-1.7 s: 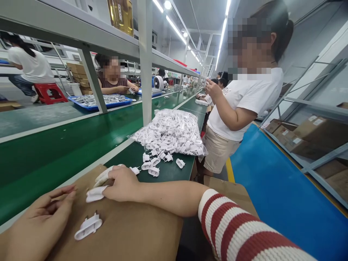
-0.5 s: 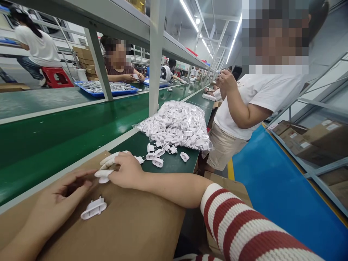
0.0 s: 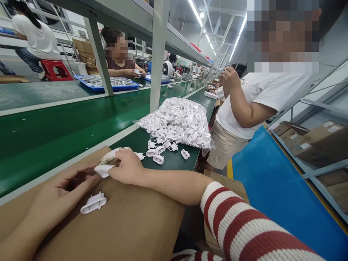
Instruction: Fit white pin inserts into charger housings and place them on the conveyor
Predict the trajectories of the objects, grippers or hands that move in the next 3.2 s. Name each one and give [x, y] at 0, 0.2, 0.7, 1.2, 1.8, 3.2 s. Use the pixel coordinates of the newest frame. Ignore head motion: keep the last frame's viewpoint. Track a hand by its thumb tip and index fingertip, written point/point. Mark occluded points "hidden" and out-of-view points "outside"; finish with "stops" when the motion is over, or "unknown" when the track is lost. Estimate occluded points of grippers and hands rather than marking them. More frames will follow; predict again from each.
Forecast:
white two-pin insert: [94, 204] [94, 204] [94, 204] [94, 204] [82, 222] [100, 174]
left hand: [98, 176]/[96, 167] [99, 176]/[96, 168] [102, 175]/[95, 168] [104, 175]/[98, 172] [76, 164]/[87, 167] [95, 174]/[93, 173]
right hand: [102, 170]/[100, 166] [98, 170]/[98, 165] [104, 167]/[97, 162] [100, 174]/[92, 164] [91, 216]/[85, 219] [104, 177]/[95, 172]

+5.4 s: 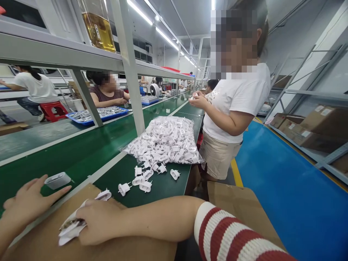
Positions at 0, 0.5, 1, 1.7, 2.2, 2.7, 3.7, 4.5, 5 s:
white two-pin insert: [69, 229] [72, 221] [73, 222] [71, 235] [78, 220] outside outside [87, 217] [75, 226]
white charger housing: [58, 181] [16, 213] outside outside outside outside outside outside outside
left hand: [69, 179]/[46, 170] [59, 189]/[45, 197] [78, 249]/[73, 238] unknown
right hand: [78, 236]/[75, 231] [73, 231]/[68, 221] [63, 240]/[69, 221] [73, 245]/[68, 228] [71, 231]/[75, 215] outside outside [88, 212]/[84, 208] [77, 221]/[69, 218]

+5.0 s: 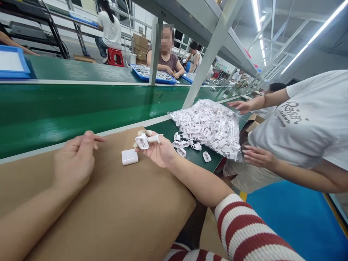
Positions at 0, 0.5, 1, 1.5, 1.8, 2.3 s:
white two-pin insert: [142, 141] [140, 139] [133, 147] [140, 146] [137, 147] [133, 148]
white charger housing: [129, 157] [128, 155] [133, 166] [129, 160] [124, 161] [123, 152]
left hand: [94, 136]/[98, 134] [135, 157]/[133, 152] [140, 172]/[129, 145] [136, 167]/[136, 151] [136, 162]/[133, 150] [128, 155]/[132, 148]
right hand: [145, 139]/[140, 134] [140, 139]/[139, 132] [139, 149]/[130, 142] [136, 149]/[139, 142] [138, 148]/[138, 141] [136, 150]/[132, 142]

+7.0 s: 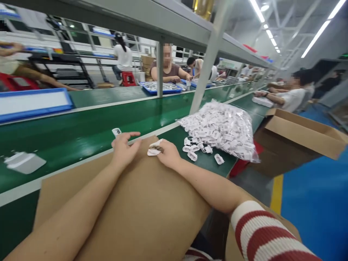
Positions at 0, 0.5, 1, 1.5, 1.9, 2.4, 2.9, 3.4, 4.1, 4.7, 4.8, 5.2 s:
white charger housing: [116, 133] [109, 139] [149, 157] [149, 157] [149, 157] [148, 157] [148, 157] [149, 156] [149, 158] [147, 156] [142, 152] [137, 149]
white two-pin insert: [153, 149] [149, 157] [153, 145] [151, 148] [154, 145] [150, 152] [148, 154] [149, 153] [150, 150] [152, 153] [150, 160] [146, 171]
left hand: [139, 139]/[138, 136] [114, 139]/[109, 132] [156, 161]/[150, 156] [155, 161]/[149, 153] [155, 161]/[150, 154] [155, 160]/[150, 153] [154, 160]/[150, 153] [154, 160]/[150, 154] [143, 156]/[146, 151] [151, 160]/[149, 154] [145, 156]/[145, 150] [137, 152]/[137, 147]
right hand: [156, 152]/[149, 148] [154, 158]/[145, 157] [155, 147]/[152, 140] [151, 150]/[151, 145] [152, 148]/[154, 144] [152, 154]/[148, 145] [157, 156]/[144, 153] [158, 155]/[147, 152] [155, 152]/[147, 145] [153, 152]/[150, 148] [152, 160]/[149, 158] [150, 174]/[146, 176]

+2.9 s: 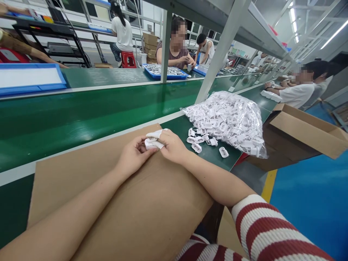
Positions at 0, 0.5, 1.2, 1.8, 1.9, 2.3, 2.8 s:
white charger housing: [151, 145] [152, 144] [152, 146] [149, 144] [145, 139] [141, 135] [143, 136]
white two-pin insert: [151, 141] [152, 141] [152, 138] [155, 140] [153, 148] [148, 159] [147, 160]
left hand: [157, 149]/[152, 140] [157, 148]/[152, 141] [146, 143]/[148, 138] [153, 148]/[151, 141] [147, 143]/[147, 137] [139, 138]/[139, 133] [142, 138]/[140, 135]
right hand: [159, 144]/[146, 140] [161, 144]/[149, 139] [158, 140]/[150, 132] [157, 140]/[153, 135] [156, 148]/[152, 146] [153, 162]/[148, 164] [149, 163]/[142, 161]

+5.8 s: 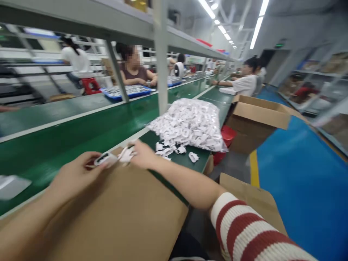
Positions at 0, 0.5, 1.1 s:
white charger housing: [105, 159] [86, 193] [85, 195]
white two-pin insert: [126, 155] [127, 167] [112, 176]
left hand: [106, 163]/[100, 160] [114, 185]/[115, 177] [115, 184]/[114, 180]
right hand: [112, 166]/[120, 154] [127, 171]/[122, 167] [123, 175]/[111, 176]

